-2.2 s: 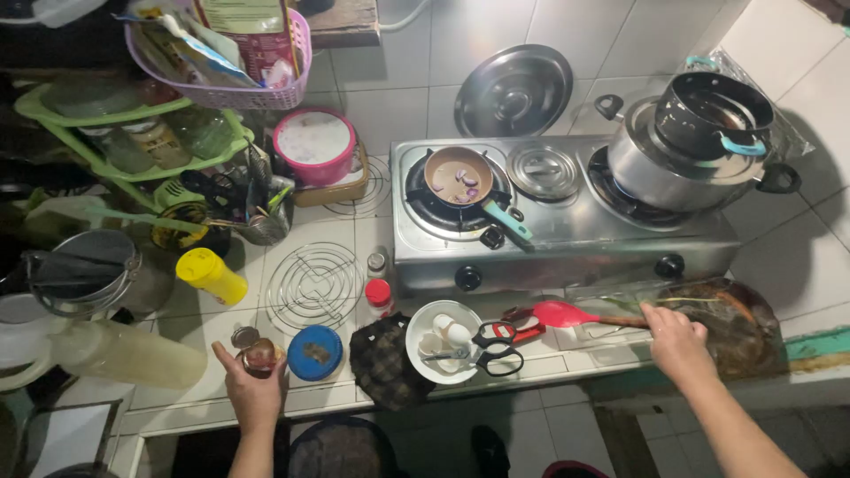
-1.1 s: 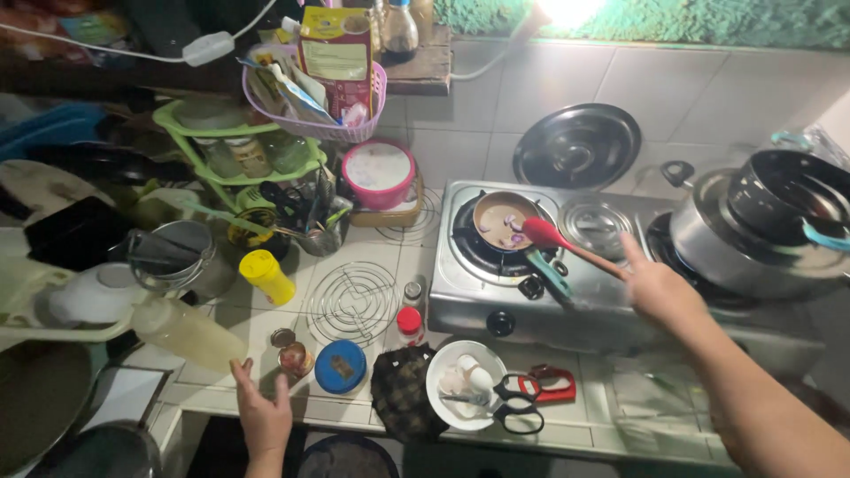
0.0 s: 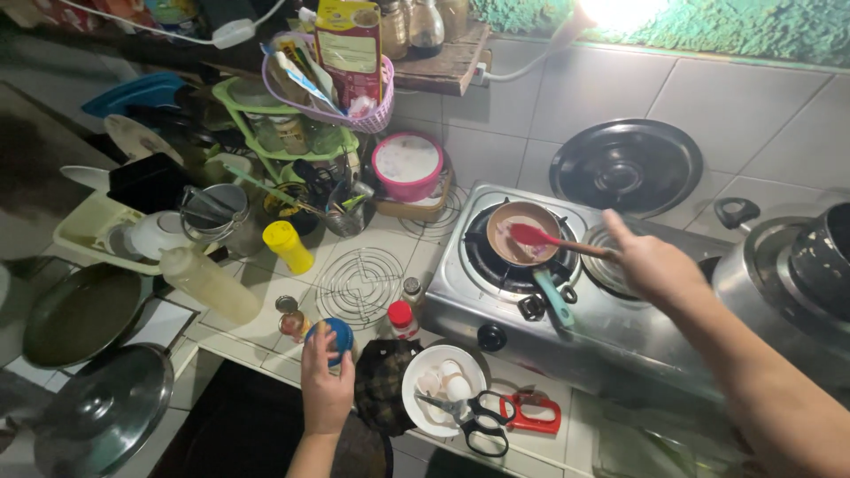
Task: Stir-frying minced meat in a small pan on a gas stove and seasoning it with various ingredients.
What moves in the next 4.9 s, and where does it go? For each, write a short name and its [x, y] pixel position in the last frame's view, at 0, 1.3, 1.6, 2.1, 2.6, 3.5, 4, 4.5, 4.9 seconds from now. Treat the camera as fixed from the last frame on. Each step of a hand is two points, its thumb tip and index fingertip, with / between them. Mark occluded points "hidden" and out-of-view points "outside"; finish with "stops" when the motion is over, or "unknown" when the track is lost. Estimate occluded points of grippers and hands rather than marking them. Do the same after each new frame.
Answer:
red spatula with wooden handle: [562, 244] [565, 249] [564, 239] [565, 230] [539, 251] [560, 294] [560, 306] [627, 444] [625, 439]
small open red can of minced meat: [295, 325] [295, 325] [295, 325] [295, 325] [289, 327] [288, 324] [271, 330] [372, 359] [467, 387]
left hand: [346, 352]/[321, 320] [329, 362]/[306, 331] [304, 361]/[278, 331] [285, 361]/[251, 333] [307, 330]/[251, 305] [306, 330]/[254, 298] [290, 333]/[224, 311] [391, 369]/[323, 324] [480, 405]/[432, 334]
right hand: [624, 257]/[609, 212] [632, 260]/[613, 214] [624, 233]/[594, 195] [618, 240]/[610, 209] [582, 274]/[596, 236] [590, 347]/[622, 317] [598, 359]/[635, 312] outside/[706, 450] outside/[696, 454]

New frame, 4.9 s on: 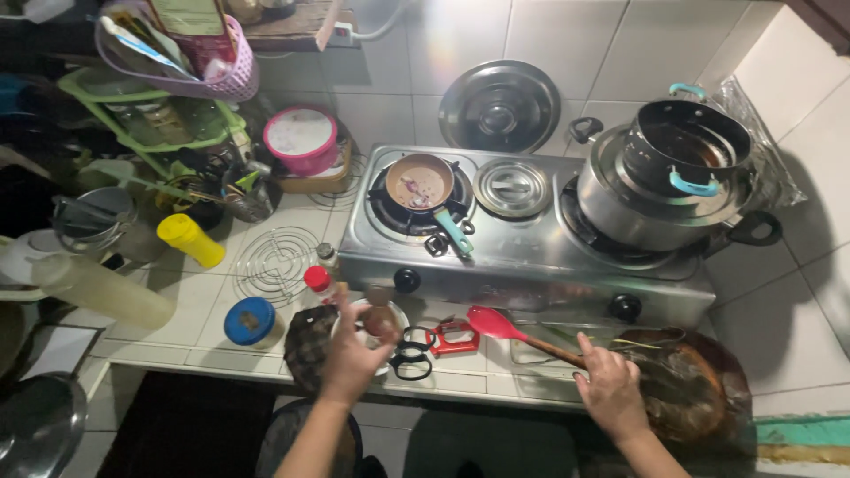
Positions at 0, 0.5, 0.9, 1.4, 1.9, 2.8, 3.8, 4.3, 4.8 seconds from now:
small open red can of minced meat: [380, 323] [416, 324] [404, 322] [461, 297] [527, 251] stops
left hand: [394, 335]/[335, 279] [427, 343]/[391, 272] [410, 346]/[385, 266] [462, 312]/[457, 240] [525, 264]/[516, 204] [431, 303]/[449, 280] [296, 321]/[315, 315] [302, 328]/[317, 323] [237, 365]/[272, 344]
right hand: [575, 379]/[583, 335] [560, 369]/[584, 330] [515, 353]/[521, 354] [510, 333]/[535, 306] [579, 321]/[571, 301] [421, 345]/[422, 340] [409, 341]/[415, 312] [444, 344]/[450, 353] [406, 350]/[410, 341]

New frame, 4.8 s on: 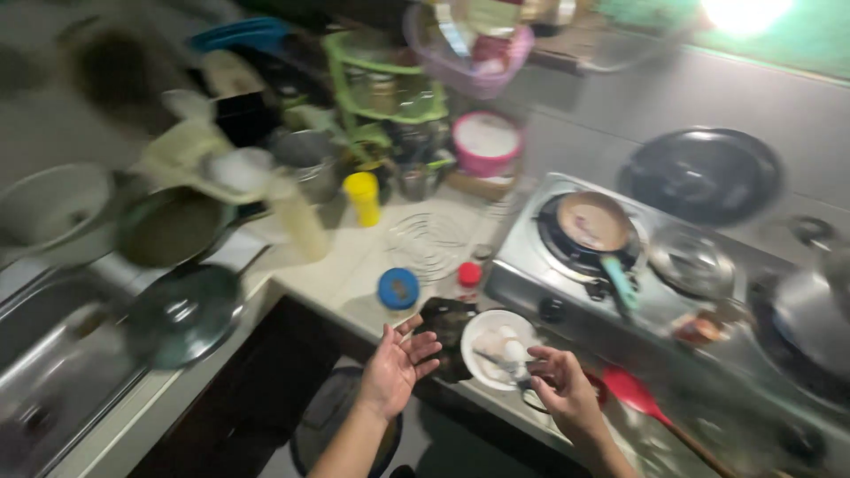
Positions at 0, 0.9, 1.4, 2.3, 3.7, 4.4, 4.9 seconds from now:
left hand: [385, 327]/[416, 321] outside/[57, 461] outside outside outside outside outside
right hand: [535, 378]/[544, 372] [258, 438]/[262, 406] [99, 377]/[97, 377] outside [34, 367]/[52, 367] outside outside

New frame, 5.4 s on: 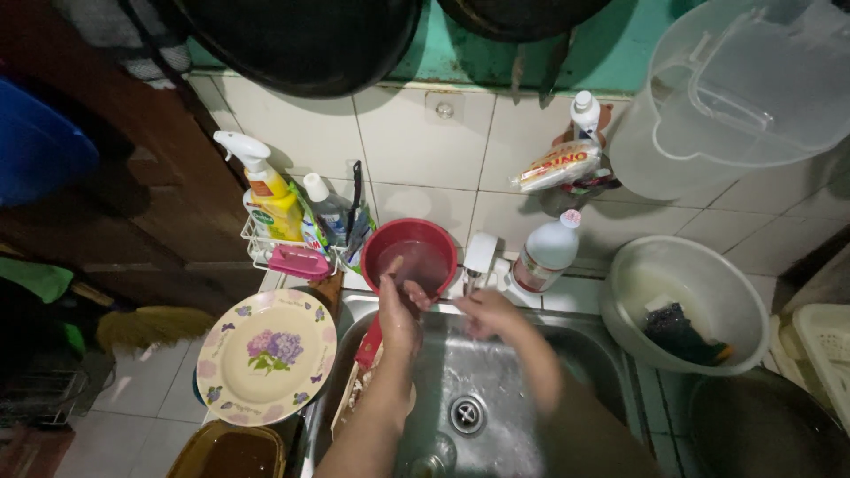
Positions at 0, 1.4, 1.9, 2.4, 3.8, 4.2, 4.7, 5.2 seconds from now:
left hand: [383, 275]/[402, 259] [473, 413]/[458, 359] outside/[554, 433] outside outside outside outside outside
right hand: [465, 293]/[472, 308] [588, 468]/[608, 450] outside outside unknown

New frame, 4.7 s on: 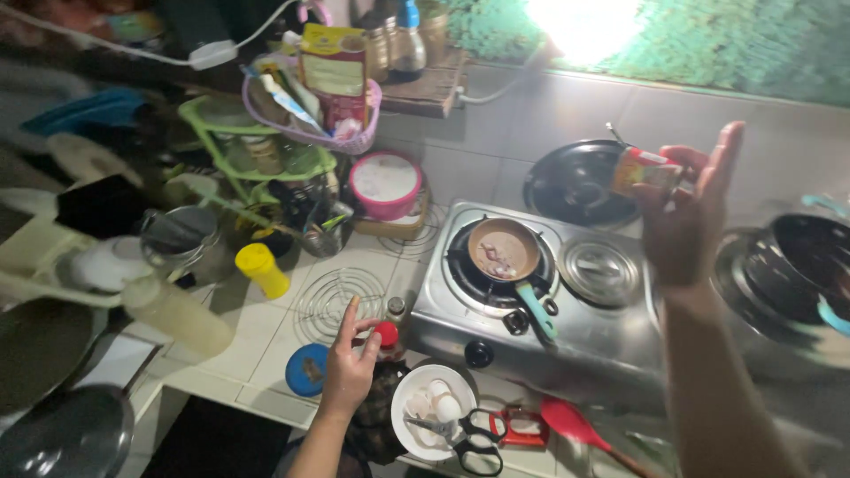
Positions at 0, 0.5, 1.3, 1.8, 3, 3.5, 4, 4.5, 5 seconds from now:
small open red can of minced meat: [645, 174] [545, 184] [535, 181] [511, 219] [523, 250] [522, 202] [527, 252] [511, 219] [533, 238]
left hand: [378, 335]/[355, 297] [438, 360]/[418, 309] [479, 349]/[459, 296] [443, 280]/[412, 233] [448, 284]/[421, 242] [441, 278]/[414, 241] [440, 284]/[413, 247] [441, 285]/[414, 248] [434, 287]/[409, 250]
right hand: [621, 195]/[704, 139] [534, 208]/[564, 153] [542, 197]/[560, 145] [519, 229]/[537, 180] [525, 266]/[539, 224] [519, 227]/[543, 179] [527, 267]/[543, 224] [513, 239]/[525, 190] [531, 261]/[553, 220]

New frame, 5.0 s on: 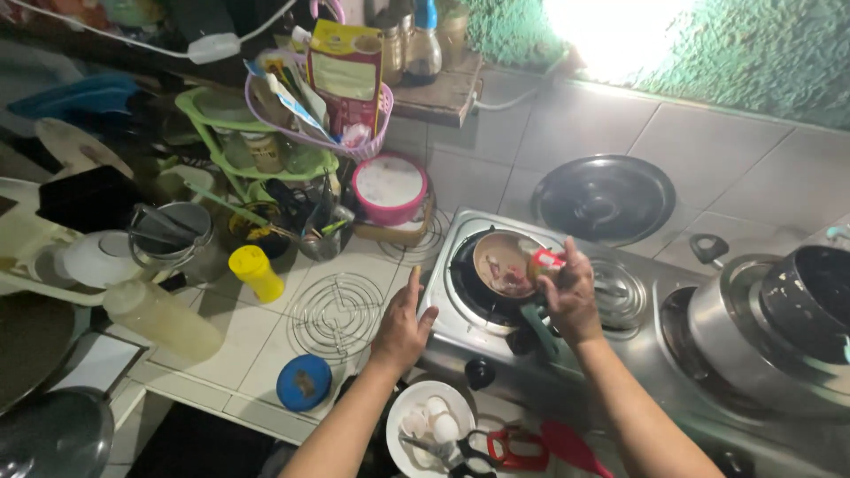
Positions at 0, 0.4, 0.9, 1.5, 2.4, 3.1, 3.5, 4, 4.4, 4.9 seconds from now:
small open red can of minced meat: [547, 266] [536, 239] [525, 245] [532, 249] [546, 217] [529, 243] [525, 249] [551, 256] [570, 297] [545, 319]
left hand: [437, 307]/[412, 267] [436, 306]/[411, 264] [438, 306]/[414, 264] [442, 306]/[420, 266] [440, 306]/[418, 265] [455, 307]/[434, 263] [448, 303]/[428, 260] [451, 307]/[430, 265] [445, 309]/[423, 268] [447, 317]/[425, 277]
right hand: [540, 283]/[566, 243] [526, 256]/[548, 209] [519, 252]/[541, 207] [530, 260]/[556, 217] [534, 237]/[561, 190] [524, 249]/[540, 202] [527, 252]/[544, 211] [548, 257]/[566, 221] [585, 291]/[550, 265] [581, 303]/[543, 291]

